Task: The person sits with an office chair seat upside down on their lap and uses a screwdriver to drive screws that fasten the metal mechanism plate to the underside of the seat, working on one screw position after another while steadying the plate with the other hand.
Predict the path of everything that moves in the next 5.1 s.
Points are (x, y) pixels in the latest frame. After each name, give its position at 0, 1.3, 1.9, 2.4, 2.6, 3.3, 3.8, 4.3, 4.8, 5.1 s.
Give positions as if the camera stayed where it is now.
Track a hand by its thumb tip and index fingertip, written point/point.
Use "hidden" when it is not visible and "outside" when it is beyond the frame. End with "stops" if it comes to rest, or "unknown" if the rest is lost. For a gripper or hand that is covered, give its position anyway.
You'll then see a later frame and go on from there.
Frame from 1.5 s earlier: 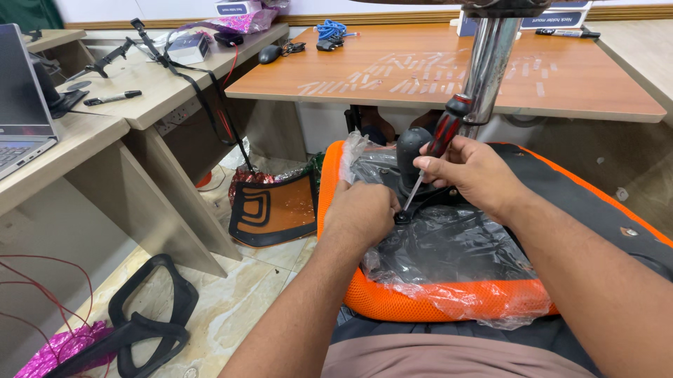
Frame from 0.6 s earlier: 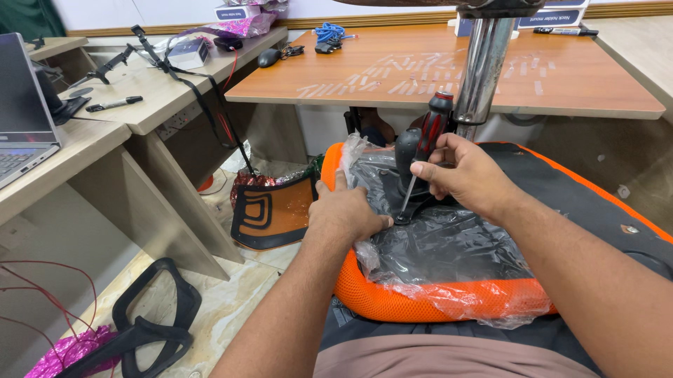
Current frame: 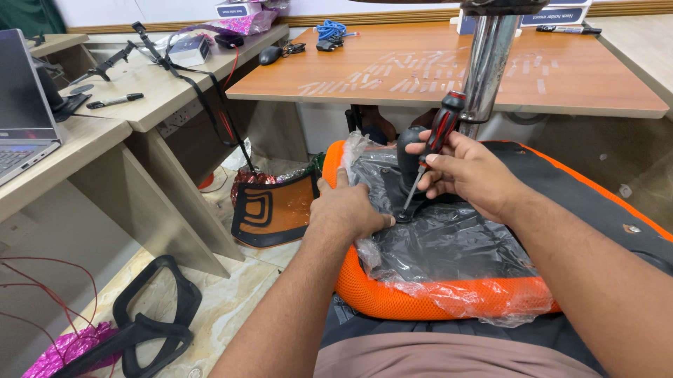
red and black screwdriver: (435, 144) (429, 144) (430, 143) (430, 144) (424, 143) (422, 142) (433, 145) (425, 142) (430, 146) (430, 145)
right hand: (427, 158)/(419, 144) (421, 162)/(417, 144) (417, 166)/(421, 143) (426, 162)/(414, 145) (419, 164)/(413, 148) (421, 152)/(413, 141) (442, 137)/(425, 125) (422, 141)/(422, 128) (442, 133)/(426, 124) (438, 132)/(427, 126)

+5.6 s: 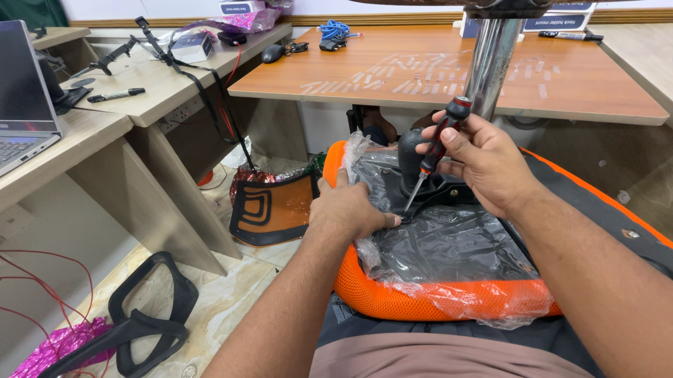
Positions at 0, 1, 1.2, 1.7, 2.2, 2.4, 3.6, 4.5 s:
red and black screwdriver: (437, 149) (420, 147) (424, 147) (418, 147) (445, 148) (445, 149) (436, 154) (433, 149)
left hand: (399, 226)/(362, 196) (397, 230)/(396, 216) stops
right hand: (444, 132)/(435, 121) (413, 166)/(407, 149) (415, 164)/(409, 150) (411, 172)/(407, 155) (446, 133)/(441, 124) (436, 138)/(445, 129) (439, 144)/(428, 121) (445, 133)/(430, 127)

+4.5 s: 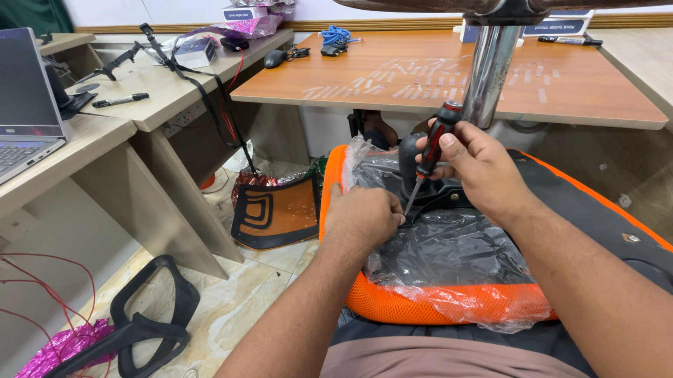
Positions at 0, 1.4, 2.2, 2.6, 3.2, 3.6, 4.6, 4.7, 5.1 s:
red and black screwdriver: (432, 152) (443, 154) (443, 157) (539, 153) (536, 179) (527, 178) (587, 166) (603, 157) (545, 152)
orange office chair seat with metal base: (480, 231) (479, 231) (478, 232) (467, 223) (457, 216) (459, 212) (445, 218) (433, 222) (430, 225)
left hand: (400, 220)/(396, 224) (400, 222)/(396, 224) (400, 222)/(396, 223) (402, 232)/(384, 216) (382, 221)/(369, 212) (403, 207)/(407, 193) (496, 245)/(494, 223) (474, 252)/(469, 237) (496, 229)/(492, 203)
right hand: (444, 137)/(429, 131) (441, 138)/(457, 128) (429, 155)/(440, 148) (539, 137)/(527, 156) (531, 160)/(519, 174) (520, 162)/(507, 179) (572, 151)/(566, 157) (583, 145)/(583, 150) (535, 150)/(536, 141)

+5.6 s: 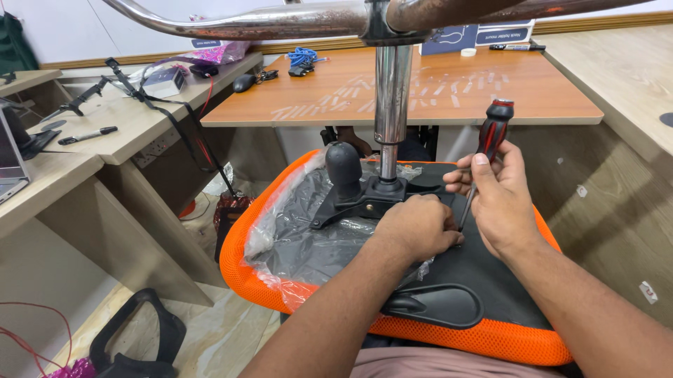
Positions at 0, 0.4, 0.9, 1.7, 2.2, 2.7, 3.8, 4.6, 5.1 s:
red and black screwdriver: (484, 161) (472, 164) (470, 167) (465, 168) (468, 168) (466, 170) stops
right hand: (479, 157)/(480, 144) (469, 163)/(467, 150) (473, 167)/(457, 154) (462, 180)/(465, 162) (467, 178)/(465, 164) (456, 183)/(463, 163) (454, 189)/(459, 170) (456, 195)/(458, 177) (459, 204)/(456, 205)

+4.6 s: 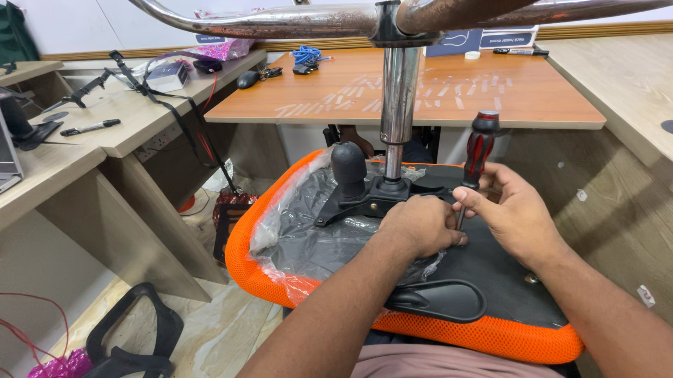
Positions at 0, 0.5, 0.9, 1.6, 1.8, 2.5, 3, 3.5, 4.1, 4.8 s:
red and black screwdriver: (472, 171) (467, 170) (477, 170) (471, 171) (474, 171) (470, 176) (470, 172) (475, 176) (502, 164) (480, 171)
left hand: (464, 248)/(446, 243) (461, 246)/(444, 242) (459, 246)/(447, 239) (461, 244)/(439, 232) (459, 243)/(439, 229) (456, 244)/(438, 237) (460, 247)/(445, 246) (458, 246)/(445, 239) (455, 245)/(446, 246) (458, 243)/(446, 241)
right hand: (460, 194)/(462, 177) (463, 204)/(460, 205) (467, 208)/(455, 207) (464, 215)/(453, 213) (463, 216)/(452, 214) (461, 222)/(455, 221) (463, 218)/(456, 210) (460, 221)/(457, 216) (474, 206)/(467, 200) (464, 214)/(456, 209)

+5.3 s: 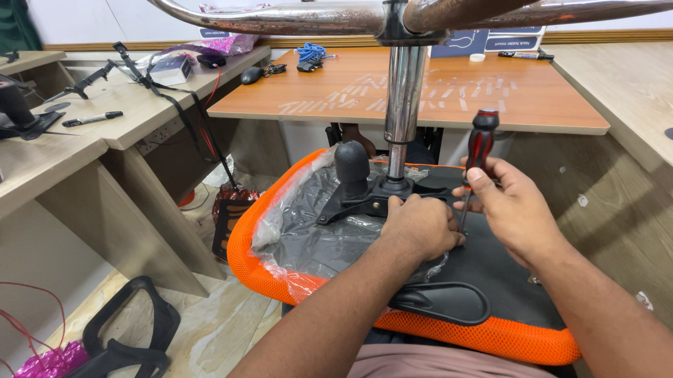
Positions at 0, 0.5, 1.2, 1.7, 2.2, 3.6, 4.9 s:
red and black screwdriver: (474, 169) (473, 170) (471, 171) (473, 172) (474, 176) (478, 170) (461, 164)
left hand: (463, 247)/(448, 243) (466, 244)/(452, 241) (464, 244)/(453, 239) (464, 248)/(448, 243) (462, 245)/(448, 239) (451, 229)/(443, 223) (458, 238)/(444, 231)
right hand: (474, 171)/(462, 170) (474, 176)/(461, 167) (467, 185)/(459, 173) (472, 187)/(459, 179) (460, 204)/(461, 197) (459, 216)/(459, 208) (458, 208)/(454, 207)

